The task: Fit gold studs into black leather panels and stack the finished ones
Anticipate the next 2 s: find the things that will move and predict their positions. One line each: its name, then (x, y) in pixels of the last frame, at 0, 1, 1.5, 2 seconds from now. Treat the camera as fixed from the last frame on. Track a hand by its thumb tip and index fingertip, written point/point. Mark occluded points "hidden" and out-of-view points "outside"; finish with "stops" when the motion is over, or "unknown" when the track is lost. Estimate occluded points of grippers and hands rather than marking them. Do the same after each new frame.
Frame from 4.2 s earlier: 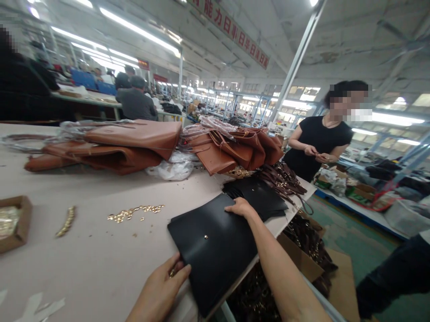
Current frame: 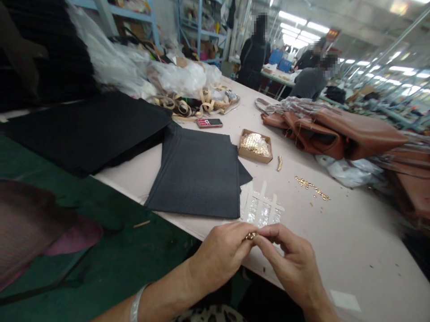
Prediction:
black leather panel: (198, 174) (198, 174) (195, 178) (215, 208)
handful of gold studs: (251, 236) (245, 234) (193, 234) (185, 239)
left hand: (254, 240)/(263, 233) (241, 242)/(249, 241) (211, 232)/(210, 227) (206, 231)/(199, 242)
right hand: (258, 239)/(253, 236) (249, 232)/(240, 227) (220, 181)/(214, 182) (243, 221)/(236, 226)

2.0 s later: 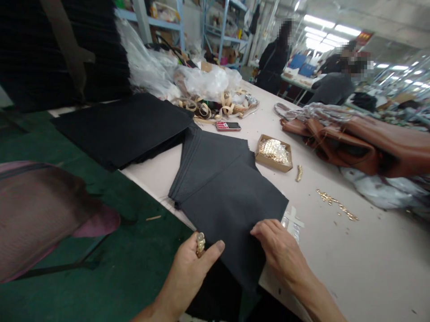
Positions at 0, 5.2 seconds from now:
black leather panel: (232, 215) (320, 244)
right hand: (260, 232)/(252, 237) (332, 231)/(325, 230)

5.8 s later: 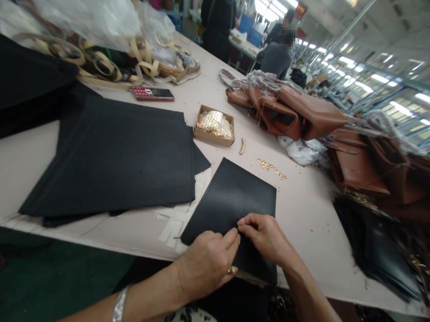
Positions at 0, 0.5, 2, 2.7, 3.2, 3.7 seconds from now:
black leather panel: (235, 215) (231, 216) (322, 246) (337, 242) stops
black leather panel: (121, 157) (121, 157) (121, 157) (121, 157) (105, 164) (147, 207)
handful of gold studs: (230, 270) (233, 272) (238, 248) (216, 249) (104, 251) (90, 268)
gold stud: (238, 229) (238, 231) (310, 238) (321, 243) stops
left hand: (236, 269)/(240, 240) (238, 268)/(241, 240) (245, 257)/(245, 263) (215, 253)/(224, 257) (137, 233)/(146, 222) (140, 239)/(120, 269)
right hand: (242, 226)/(237, 229) (240, 226)/(241, 229) (353, 263)/(361, 258) (225, 253)/(213, 256) (160, 167)/(155, 171) (191, 214)/(188, 222)

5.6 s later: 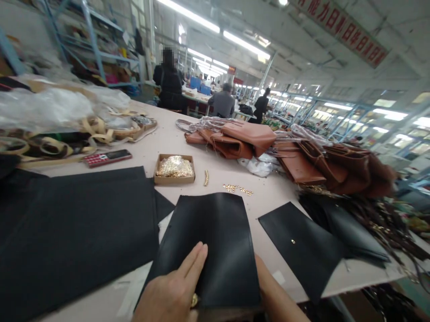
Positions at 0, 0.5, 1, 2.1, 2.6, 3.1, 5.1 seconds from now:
black leather panel: (208, 250) (205, 250) (203, 249) (197, 255) (194, 253) (196, 247) (298, 234)

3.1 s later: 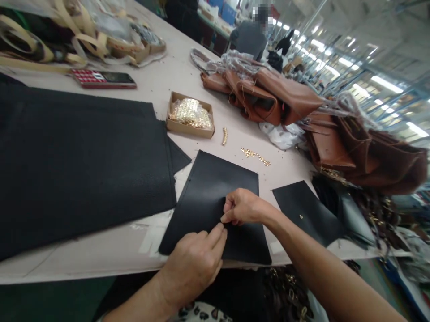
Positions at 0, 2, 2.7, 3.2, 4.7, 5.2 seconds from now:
black leather panel: (216, 207) (321, 216) (201, 269) stops
black leather panel: (77, 168) (77, 168) (77, 168) (77, 168) (77, 168) (83, 189)
handful of gold studs: hidden hidden (178, 265) (163, 255) (99, 254) (38, 314)
gold stud: (222, 222) hidden (304, 213) stops
right hand: (221, 222)/(225, 217) (290, 211)/(284, 207) (183, 272)/(171, 270) (156, 263)/(153, 253) (103, 247)/(102, 247) (123, 183)/(123, 184)

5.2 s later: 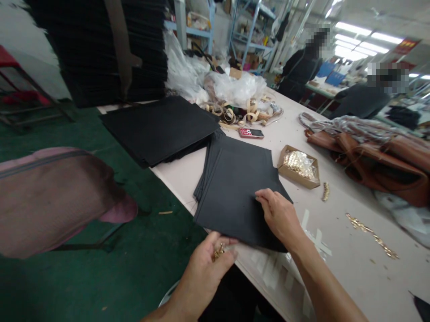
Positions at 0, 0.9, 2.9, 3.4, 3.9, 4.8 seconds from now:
black leather panel: (241, 192) (261, 230) hidden (299, 262) (302, 255) (299, 252)
handful of gold studs: (219, 250) hidden hidden (301, 308) (308, 314) (307, 308)
gold stud: hidden hidden hidden (352, 216) (314, 269) (307, 272)
left hand: (236, 248)/(231, 239) (261, 240)/(257, 238) unknown
right hand: (259, 198)/(255, 198) (262, 228)/(260, 228) (369, 232)/(357, 222) (361, 225)/(355, 221) (320, 272)/(314, 272) (307, 270)/(313, 272)

